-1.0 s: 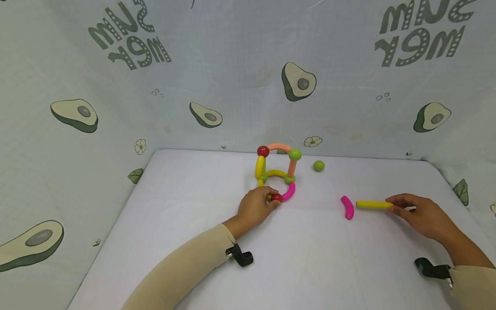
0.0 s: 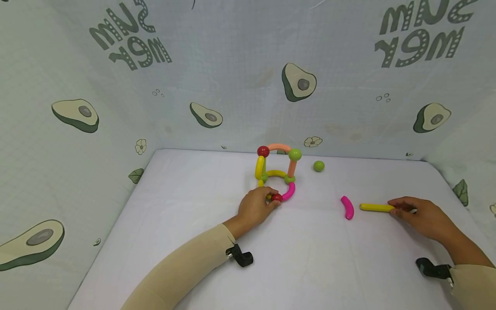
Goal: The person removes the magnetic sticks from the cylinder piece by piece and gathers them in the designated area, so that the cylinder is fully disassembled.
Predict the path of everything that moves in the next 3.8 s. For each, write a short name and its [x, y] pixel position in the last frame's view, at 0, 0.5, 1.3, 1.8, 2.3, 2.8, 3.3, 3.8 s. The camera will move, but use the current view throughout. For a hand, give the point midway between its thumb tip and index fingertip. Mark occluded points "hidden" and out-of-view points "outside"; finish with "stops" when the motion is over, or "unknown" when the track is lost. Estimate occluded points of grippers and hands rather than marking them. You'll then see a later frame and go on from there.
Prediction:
curved yellow magnetic stick: [260, 167] [260, 167] [260, 167] [260, 167] [260, 167] [260, 169] [264, 175] [271, 180]
curved peach magnetic stick: [279, 146] [279, 146] [279, 146] [279, 146] [279, 146] [279, 147] [275, 148] [270, 152]
red magnetic ball: [263, 152] [263, 152] [263, 152] [263, 152] [263, 152] [262, 152] [262, 159] [262, 166]
left hand: [290, 201] [290, 200] [278, 201] [267, 191] [266, 177] [267, 177] [267, 182] [267, 189]
right hand: [402, 209] [395, 202] [332, 198] [309, 197] [298, 198] [296, 197] [299, 195] [302, 193]

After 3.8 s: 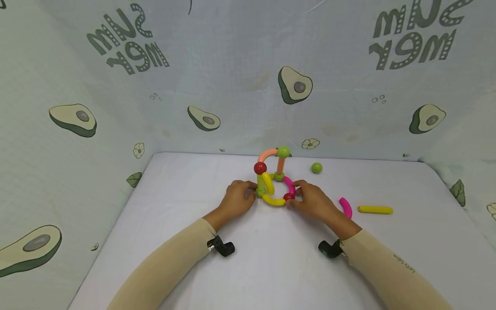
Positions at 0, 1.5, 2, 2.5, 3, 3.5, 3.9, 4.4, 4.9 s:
curved yellow magnetic stick: [269, 183] [288, 189] [289, 189] [288, 189] [290, 194] [287, 196] [295, 195] [308, 199] [322, 201]
red magnetic ball: [260, 168] [271, 181] stops
left hand: [265, 191] [269, 199] [281, 184] [289, 183] stops
right hand: [301, 195] [307, 186] [300, 189] [299, 188] [296, 197] [293, 200] [301, 199] [315, 203] [329, 205]

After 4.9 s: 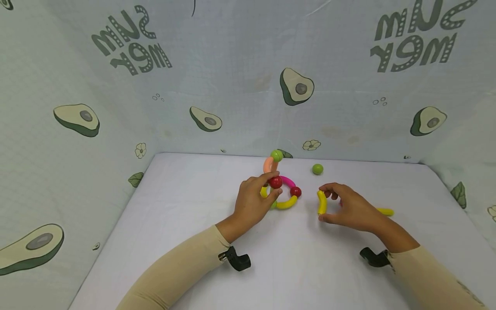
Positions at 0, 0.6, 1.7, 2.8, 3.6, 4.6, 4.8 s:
curved yellow magnetic stick: [322, 202] [332, 205] [340, 209] hidden [338, 203] hidden hidden
left hand: [290, 184] [290, 184] [290, 184] [283, 178] [276, 171] stops
right hand: [330, 206] [340, 208] [347, 214] [320, 201] [288, 183] [282, 173] [283, 167]

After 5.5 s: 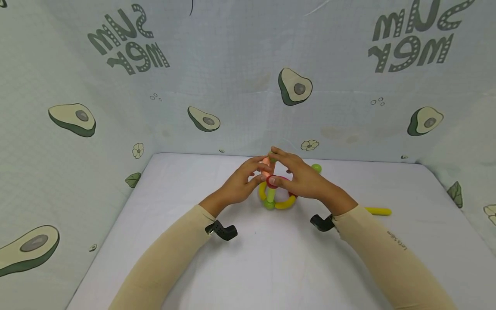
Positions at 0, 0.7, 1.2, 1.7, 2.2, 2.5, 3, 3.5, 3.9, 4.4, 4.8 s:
curved peach magnetic stick: [265, 168] [262, 167] [262, 167] [262, 166] [258, 168] [254, 175] [242, 182] [231, 187] [222, 191] [212, 193] [206, 195]
left hand: [278, 176] [276, 177] [277, 176] [277, 177] [271, 177] [266, 180] [253, 186] [242, 190] [233, 193] [223, 196] [217, 197]

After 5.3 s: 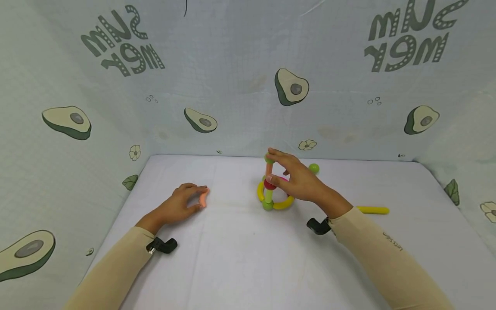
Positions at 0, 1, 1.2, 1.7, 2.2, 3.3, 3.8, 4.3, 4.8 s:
red magnetic ball: [270, 183] [269, 184] [269, 183] [269, 183] [270, 183] [275, 177] [279, 176] [273, 164] [271, 159]
left hand: [212, 199] [241, 191] [252, 195] [272, 195] [279, 195] [281, 199] stops
right hand: [275, 168] [278, 167] [277, 173] [277, 187] [279, 187] [284, 181] [288, 178] [282, 166] [280, 159]

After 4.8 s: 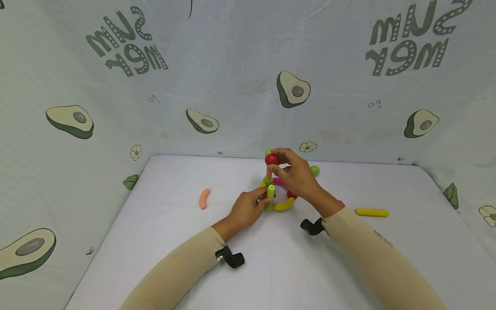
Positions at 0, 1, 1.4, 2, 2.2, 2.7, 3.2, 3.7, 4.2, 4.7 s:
red magnetic ball: [271, 160] [282, 161] [297, 163] [319, 163] [325, 163] [333, 165] [334, 169] [332, 172] stops
right hand: [280, 161] [292, 163] [307, 165] [328, 163] [335, 163] [342, 167] [344, 170] [342, 172] stops

